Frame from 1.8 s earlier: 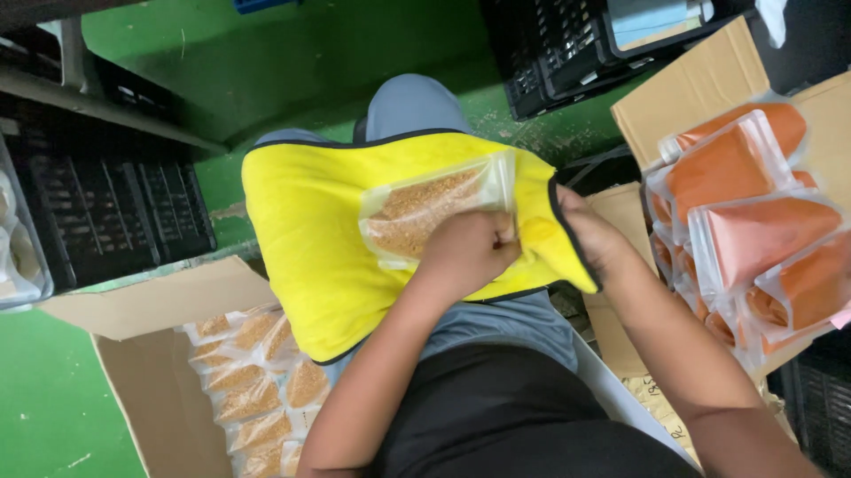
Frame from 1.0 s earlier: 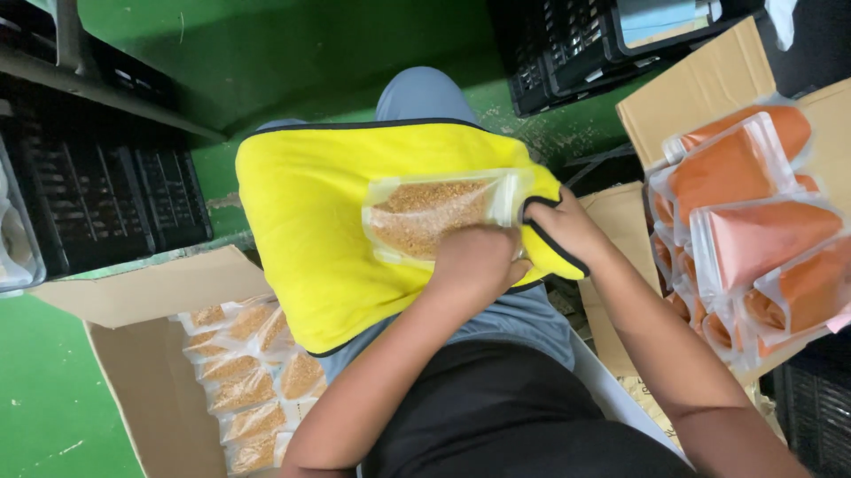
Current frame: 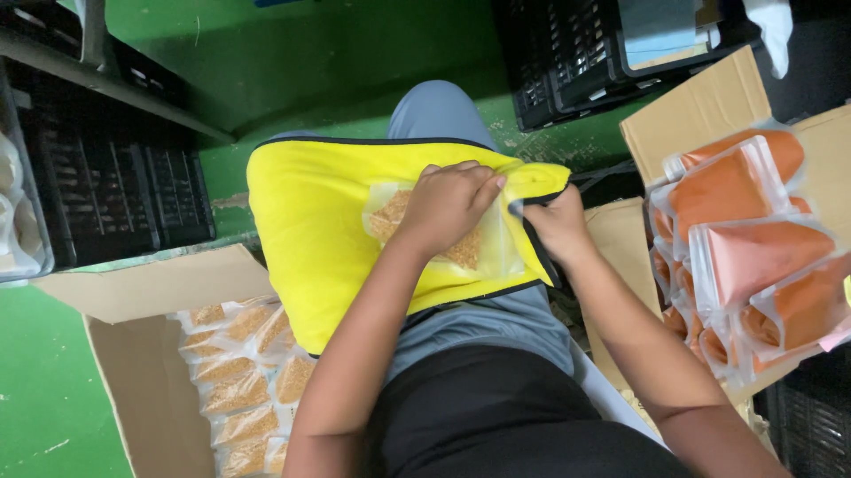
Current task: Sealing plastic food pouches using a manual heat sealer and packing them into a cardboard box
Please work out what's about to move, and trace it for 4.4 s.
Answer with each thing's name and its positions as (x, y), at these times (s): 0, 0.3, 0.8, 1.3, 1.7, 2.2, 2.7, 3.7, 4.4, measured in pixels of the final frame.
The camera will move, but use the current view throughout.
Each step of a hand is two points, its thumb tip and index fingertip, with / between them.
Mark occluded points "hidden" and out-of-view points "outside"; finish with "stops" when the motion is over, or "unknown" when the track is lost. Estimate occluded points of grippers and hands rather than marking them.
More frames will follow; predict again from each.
clear pouch of golden granules: (445, 228) (442, 228) (437, 228) (435, 228) (428, 226) (434, 235) (429, 234) (446, 235) (493, 84)
yellow towel with black trim: (386, 236) (382, 236) (381, 235) (380, 233) (372, 238) (368, 248) (374, 243) (358, 269) (358, 269)
left hand: (500, 177)/(491, 198) (493, 181)/(488, 193) (490, 185)/(484, 196) (500, 190)/(477, 202) (488, 174)/(460, 196) (511, 195)/(486, 208) (493, 182)/(472, 206) (442, 231)/(443, 235) (498, 200)/(436, 91)
right hand: (516, 205)/(515, 179) (509, 203)/(505, 182) (507, 225)/(507, 195) (522, 201)/(509, 179) (488, 259)/(479, 229) (477, 286)/(461, 259) (505, 252)/(501, 215) (524, 257)/(497, 186) outside

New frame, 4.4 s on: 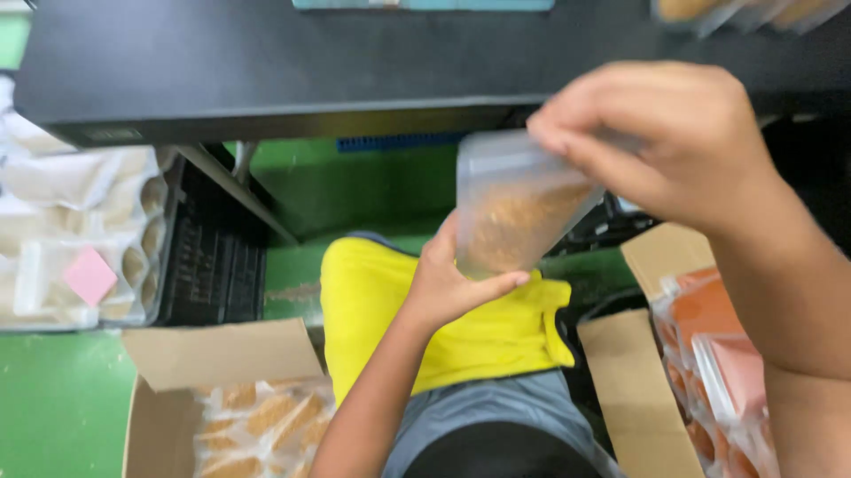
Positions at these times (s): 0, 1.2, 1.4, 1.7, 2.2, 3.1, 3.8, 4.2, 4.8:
clear pouch of golden granules: (523, 202) (458, 20) (458, 21) (459, 17) (459, 19) (455, 18) (458, 19) (456, 20) (452, 13)
teal manual heat sealer: (423, 4) outside outside outside outside outside outside outside outside
left hand: (524, 278)/(484, 210) (498, 34)/(433, 10) (508, 34)/(435, 6) (507, 27)/(426, 1) (505, 33)/(428, 5) (512, 40)/(435, 4) (508, 36)/(432, 2) (502, 40)/(428, 5) (477, 24)/outside
right hand: (542, 133)/(546, 135) outside outside outside outside outside outside outside outside

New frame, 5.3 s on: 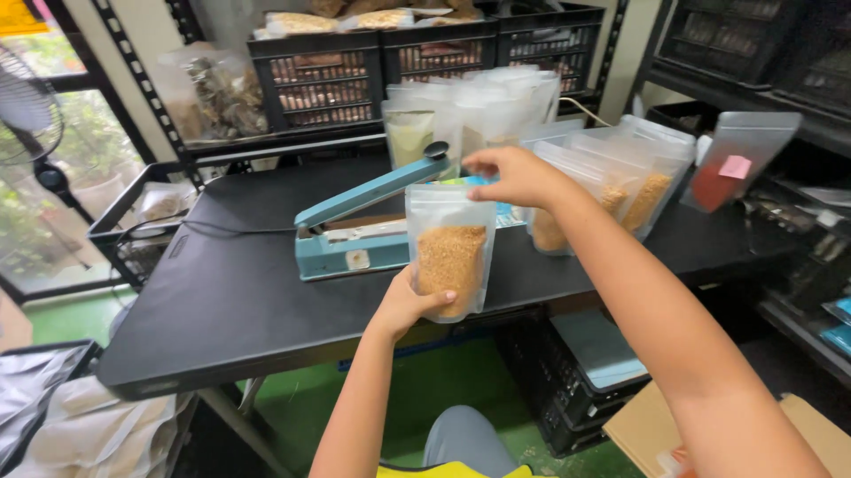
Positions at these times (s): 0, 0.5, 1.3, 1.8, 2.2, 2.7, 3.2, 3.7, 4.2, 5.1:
clear pouch of golden granules: (449, 252) (540, 219) (550, 195) (554, 189) (554, 189) hidden hidden hidden hidden hidden
left hand: (464, 297)/(445, 265) (523, 271)/(501, 236) (574, 273)/(540, 238) (520, 290)/(510, 258) (361, 343)/(358, 322) outside outside outside outside outside
right hand: (471, 197)/(465, 169) (554, 179)/(553, 175) (572, 177)/(572, 153) (504, 235)/(504, 198) (357, 316)/(345, 286) outside outside outside outside outside

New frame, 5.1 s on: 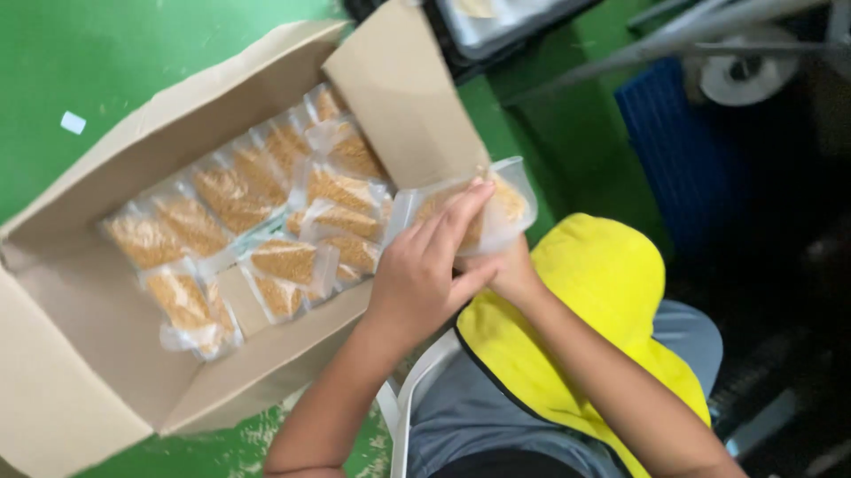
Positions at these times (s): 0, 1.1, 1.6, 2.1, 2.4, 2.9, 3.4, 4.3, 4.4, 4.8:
clear pouch of golden granules: (465, 212) outside outside (836, 463) (715, 426) (679, 411) (686, 419) (669, 426) (657, 419) (646, 413)
yellow towel with black trim: (585, 332) (584, 353) (576, 330) (567, 347) (563, 341) (561, 329) (559, 324) (550, 315) (552, 317) (594, 342)
left hand: (503, 260)/(492, 191) outside outside outside outside/(679, 473) outside/(653, 465) outside (708, 445)/(698, 432) (700, 439)/(684, 429) (688, 425)/(673, 420)
right hand: (437, 243)/(464, 175) (668, 409)/(714, 383) (689, 441)/(673, 426) (673, 474)/(670, 457) (637, 472)/(641, 440) (604, 448)/(612, 429) (625, 435)/(632, 414) (615, 420)/(623, 406) (615, 420)/(622, 406) (652, 424)/(660, 411)

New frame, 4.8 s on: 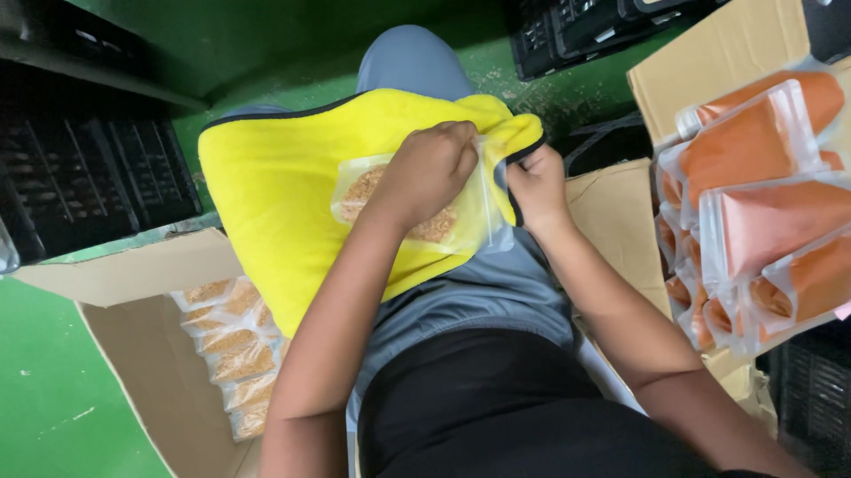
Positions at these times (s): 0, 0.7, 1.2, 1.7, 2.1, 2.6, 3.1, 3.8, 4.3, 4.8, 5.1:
clear pouch of golden granules: (423, 202) (416, 198) (408, 188) (416, 188) (413, 198) (398, 177) (412, 189) (385, 243) outside outside outside
yellow towel with black trim: (356, 202) (350, 206) (348, 213) (348, 213) (348, 215) (332, 227) (348, 263) stops
left hand: (471, 147)/(473, 151) (486, 137)/(468, 154) (475, 121)/(455, 141) (488, 130)/(461, 141) (487, 143)/(470, 154) (436, 107)/(432, 125) (404, 150)/(409, 167) (431, 262)/(393, 151) (411, 68)/outside outside outside
right hand: (499, 155)/(490, 136) (502, 179)/(491, 148) (483, 215)/(462, 194) (501, 220)/(476, 201) (496, 186)/(494, 153) (477, 184)/(485, 181) (588, 183)/(588, 109) (407, 287)/(411, 272) unknown

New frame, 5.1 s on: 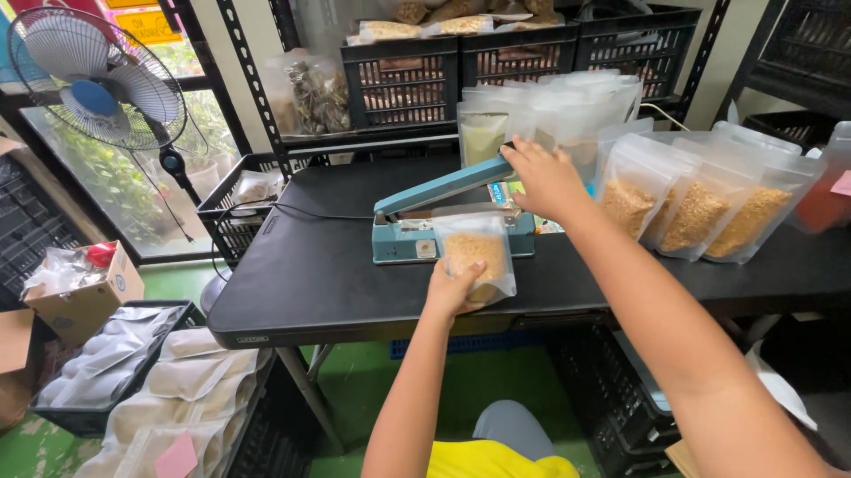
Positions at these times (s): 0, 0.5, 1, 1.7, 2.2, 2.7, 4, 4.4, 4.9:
clear pouch of golden granules: (476, 259) (472, 257) (474, 259) (471, 256) (469, 257) (470, 258) (469, 253) (500, 248) (637, 229)
left hand: (489, 258)/(451, 254) (483, 257)/(446, 253) (484, 259)/(451, 255) (487, 256)/(455, 257) (488, 259)/(455, 257) (486, 260)/(453, 258) (473, 254)/(456, 261) (514, 278)/(480, 253) (635, 263)/(600, 231)
right hand: (515, 197)/(503, 150) (516, 234)/(517, 176) (516, 247)/(519, 182) (531, 237)/(517, 182) (530, 224)/(518, 185) (532, 225)/(519, 186) (524, 182)/(511, 148) (527, 182)/(521, 154) (665, 182)/(660, 178)

